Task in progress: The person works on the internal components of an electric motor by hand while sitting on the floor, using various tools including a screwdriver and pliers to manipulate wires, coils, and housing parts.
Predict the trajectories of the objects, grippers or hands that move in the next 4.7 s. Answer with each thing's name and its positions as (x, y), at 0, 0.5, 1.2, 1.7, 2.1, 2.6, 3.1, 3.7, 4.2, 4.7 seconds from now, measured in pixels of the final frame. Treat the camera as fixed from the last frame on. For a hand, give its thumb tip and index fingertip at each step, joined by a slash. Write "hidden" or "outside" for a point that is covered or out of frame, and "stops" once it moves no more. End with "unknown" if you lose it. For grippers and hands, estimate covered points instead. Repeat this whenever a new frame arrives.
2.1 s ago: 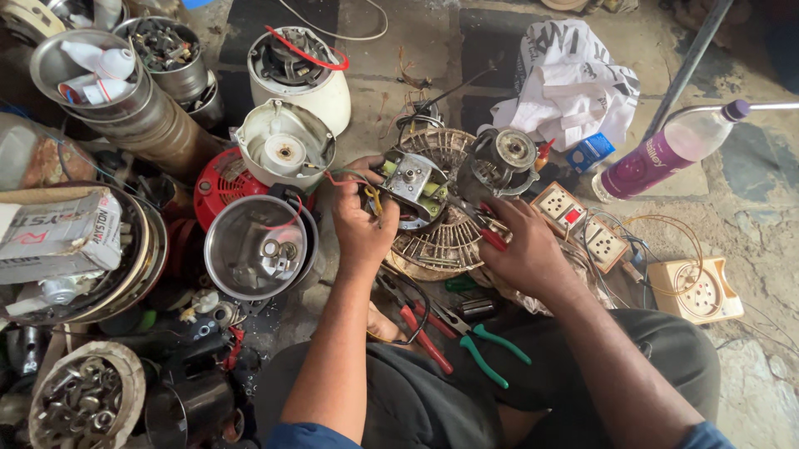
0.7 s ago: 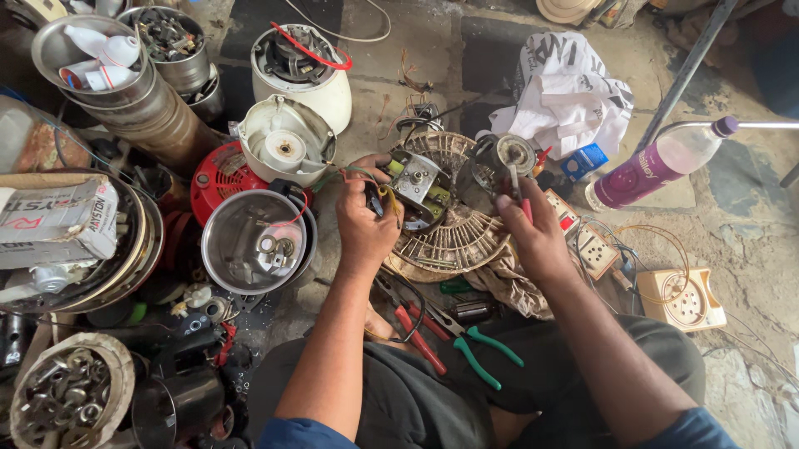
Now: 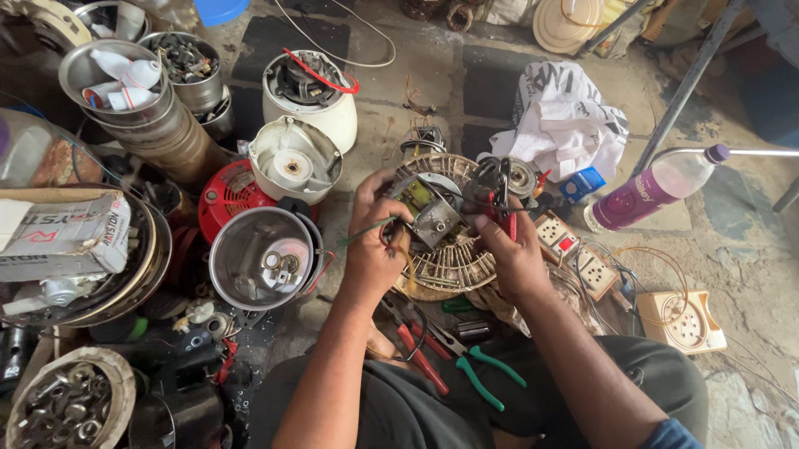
red-handled wire stripper: (502, 200) (497, 222) (477, 244) (483, 252) (478, 269) (464, 264) (459, 266) (465, 261) (486, 250) (610, 273)
motor end bracket with yellow-green plate: (428, 212) (436, 231) (435, 253) (428, 256) (431, 261) (432, 260) (433, 258) (427, 253) (433, 266) (536, 269)
motor stator with loose wires: (415, 197) (432, 211) (430, 234) (427, 232) (427, 232) (427, 232) (427, 232) (427, 232) (427, 232) (454, 243)
left hand: (399, 227)/(405, 214) (414, 233)/(397, 210) (418, 250)/(415, 236) (400, 233)/(395, 235) (411, 233)/(408, 234) (417, 231)/(411, 234) (420, 235)/(415, 236) (387, 225)/(388, 226) (416, 319)/(364, 248) (450, 259)/(410, 202)
right hand: (480, 218)/(479, 198) (474, 231)/(477, 214) (458, 257)/(456, 242) (469, 265)/(470, 255) (491, 294)/(496, 228) (475, 289)/(484, 231) (468, 293)/(483, 239) (438, 276)/(453, 248) (465, 259)/(466, 250) (583, 273)/(589, 235)

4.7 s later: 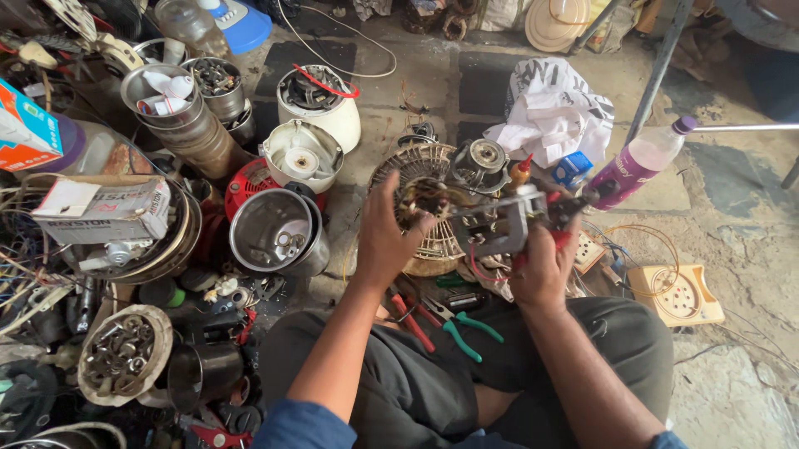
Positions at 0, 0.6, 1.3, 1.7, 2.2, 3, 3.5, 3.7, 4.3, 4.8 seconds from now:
red-handled wire stripper: (562, 222) (552, 248) (529, 254) (547, 260) (491, 325) (443, 398) stops
motor end bracket with yellow-green plate: (497, 222) (527, 285) (527, 279) (527, 264) (432, 284) (326, 264) (332, 238) (325, 246) (332, 259) (338, 262)
motor rotor with fan: (462, 302) (462, 302) (462, 302) (462, 302) (462, 302) (462, 302) (462, 302) (462, 302) (462, 302) (442, 304)
stained beige rag: (497, 277) (497, 277) (497, 277) (497, 277) (497, 277) (497, 277) (514, 262) (514, 263) (506, 266) (518, 272)
left hand: (429, 223)/(390, 173) (421, 197)/(384, 177) (470, 253)/(490, 246) (395, 228)/(349, 215) (424, 299)/(417, 270) (294, 256)/(315, 237) (310, 251)/(337, 243) (297, 250)/(336, 241) (300, 260)/(334, 252) (306, 262)/(337, 254)
right hand: (536, 223)/(541, 190) (549, 263)/(529, 259) (546, 255)/(520, 250) (546, 257)/(537, 251) (474, 330)/(494, 277) (467, 316)/(461, 286) (480, 317)/(474, 278) (477, 317)/(476, 272) (460, 312)/(463, 297) (458, 309)/(462, 295)

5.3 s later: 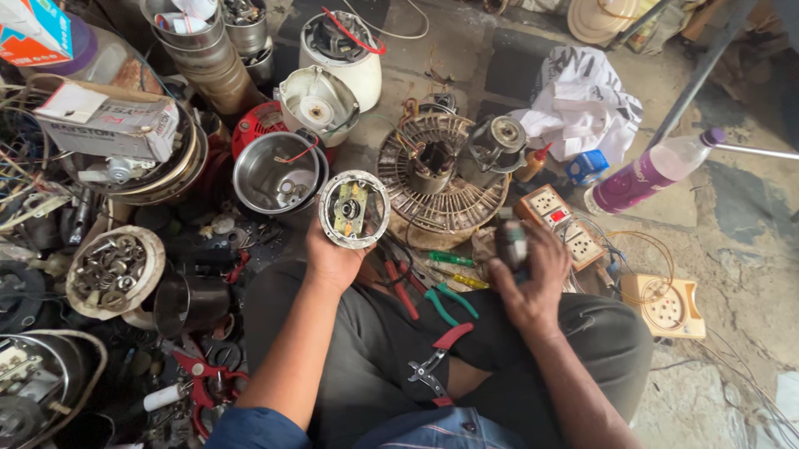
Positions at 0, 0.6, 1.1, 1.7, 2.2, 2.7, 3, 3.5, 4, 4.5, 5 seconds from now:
motor end bracket with yellow-green plate: (353, 210) (385, 206) (420, 230) (424, 237) (418, 242) (423, 243) (432, 238) (440, 241) stops
motor rotor with fan: (512, 246) (482, 268) (456, 275) (455, 277) (450, 273) (449, 274) (455, 270) (464, 274) (469, 271) stops
left hand: (318, 204)/(350, 197) (341, 187)/(371, 182) (389, 202)/(421, 204) (408, 218)/(424, 208) (395, 223)/(416, 207) (399, 235)/(407, 222) (408, 234)/(399, 217) (414, 232)/(427, 222) (426, 228)/(430, 214) (430, 239)/(434, 223) (429, 239)/(433, 220)
right hand: (493, 265)/(518, 235) (491, 314)/(491, 278) (466, 322)/(476, 262) (467, 322)/(475, 267) (484, 281)/(458, 267) (483, 290)/(463, 271) (484, 288)/(472, 265) (500, 285)/(477, 272) (507, 280)/(482, 266) stops

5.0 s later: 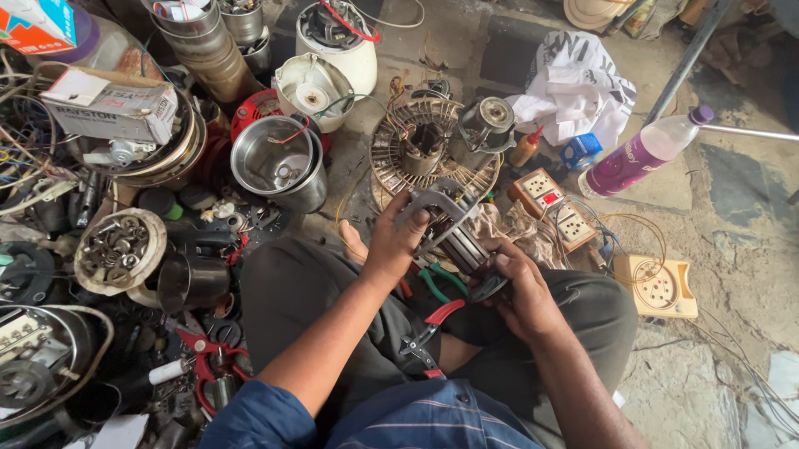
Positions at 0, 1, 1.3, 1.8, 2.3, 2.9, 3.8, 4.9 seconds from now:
motor end bracket with yellow-green plate: (438, 216) (443, 218) (441, 221) (439, 228) (334, 169) (389, 164) (634, 289) (711, 304)
motor rotor with fan: (464, 249) (467, 254) (467, 252) (467, 259) (496, 312) (456, 335) (443, 345) (443, 345)
left hand: (424, 216)/(430, 200) (428, 219)/(430, 203) (428, 209)/(431, 201) (425, 223)/(428, 209) (300, 161)/(357, 163) (347, 159)/(403, 179) (560, 321)/(565, 257) (473, 298)/(474, 272)
right hand: (504, 259)/(478, 248) (509, 260)/(484, 249) (512, 259)/(486, 251) (515, 262)/(489, 269) (518, 324)/(511, 309) (469, 363)/(478, 347) (671, 325)/(670, 290) (743, 356)/(740, 326)

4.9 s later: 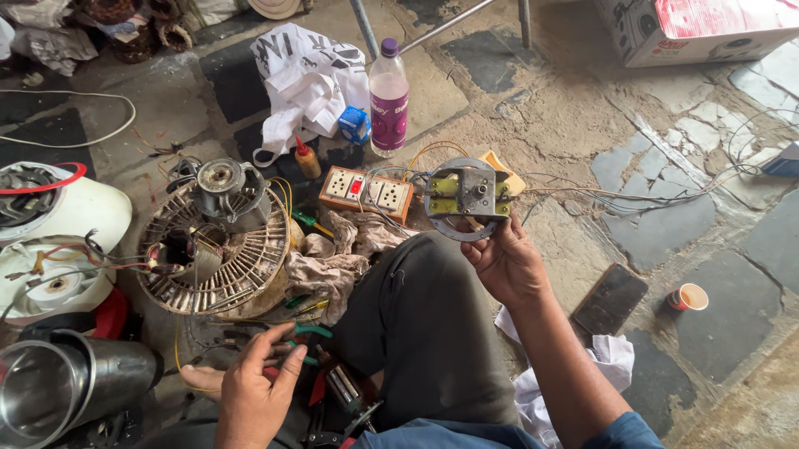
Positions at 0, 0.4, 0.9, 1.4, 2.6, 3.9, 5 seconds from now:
motor end bracket with yellow-green plate: (467, 198) (505, 235) hidden hidden hidden hidden hidden
motor stator with loose wires: (190, 256) (190, 256) (190, 256) (141, 245) (102, 251) outside outside
motor housing with stator and wire bundle: (185, 172) (185, 172) (185, 172) (185, 172) (156, 171) (145, 376) (199, 389)
left hand: (303, 349)/(291, 324) (234, 352)/(222, 332) (118, 311)/(108, 309) (135, 277)/(128, 271) (141, 270)/(131, 265) (190, 406)/(109, 371) (237, 420)/(206, 371)
right hand: (508, 221)/(494, 198) (527, 241)/(521, 232) (489, 238)/(492, 236) (151, 135)/(153, 125) (147, 161)/(151, 157) (204, 364)/(190, 315) (209, 340)/(212, 339)

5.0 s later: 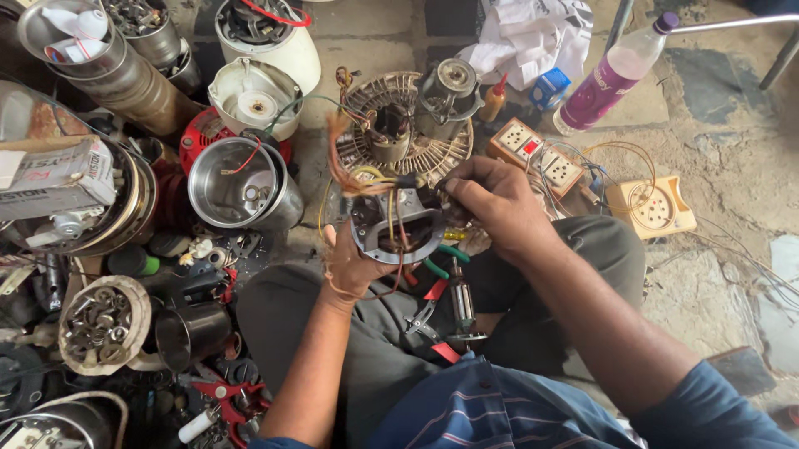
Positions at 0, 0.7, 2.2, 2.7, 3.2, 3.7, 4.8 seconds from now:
motor stator with loose wires: (390, 131) (390, 131) (367, 111) (373, 60) stops
motor housing with stator and wire bundle: (397, 222) (366, 206) (333, 189) (331, 176) (328, 150) (338, 117) (350, 123)
left hand: (412, 263)/(398, 212) (357, 223)/(360, 200) (305, 188)/(329, 172) (300, 183)/(335, 169) (297, 151)/(341, 144) (330, 114)/(333, 116) (337, 111)/(319, 114)
right hand: (450, 181)/(442, 184) (460, 179)/(464, 187) (380, 144)/(363, 89) (363, 91)/(380, 34) (415, 211)/(414, 196) (439, 254)/(435, 243) (445, 241)/(440, 226)

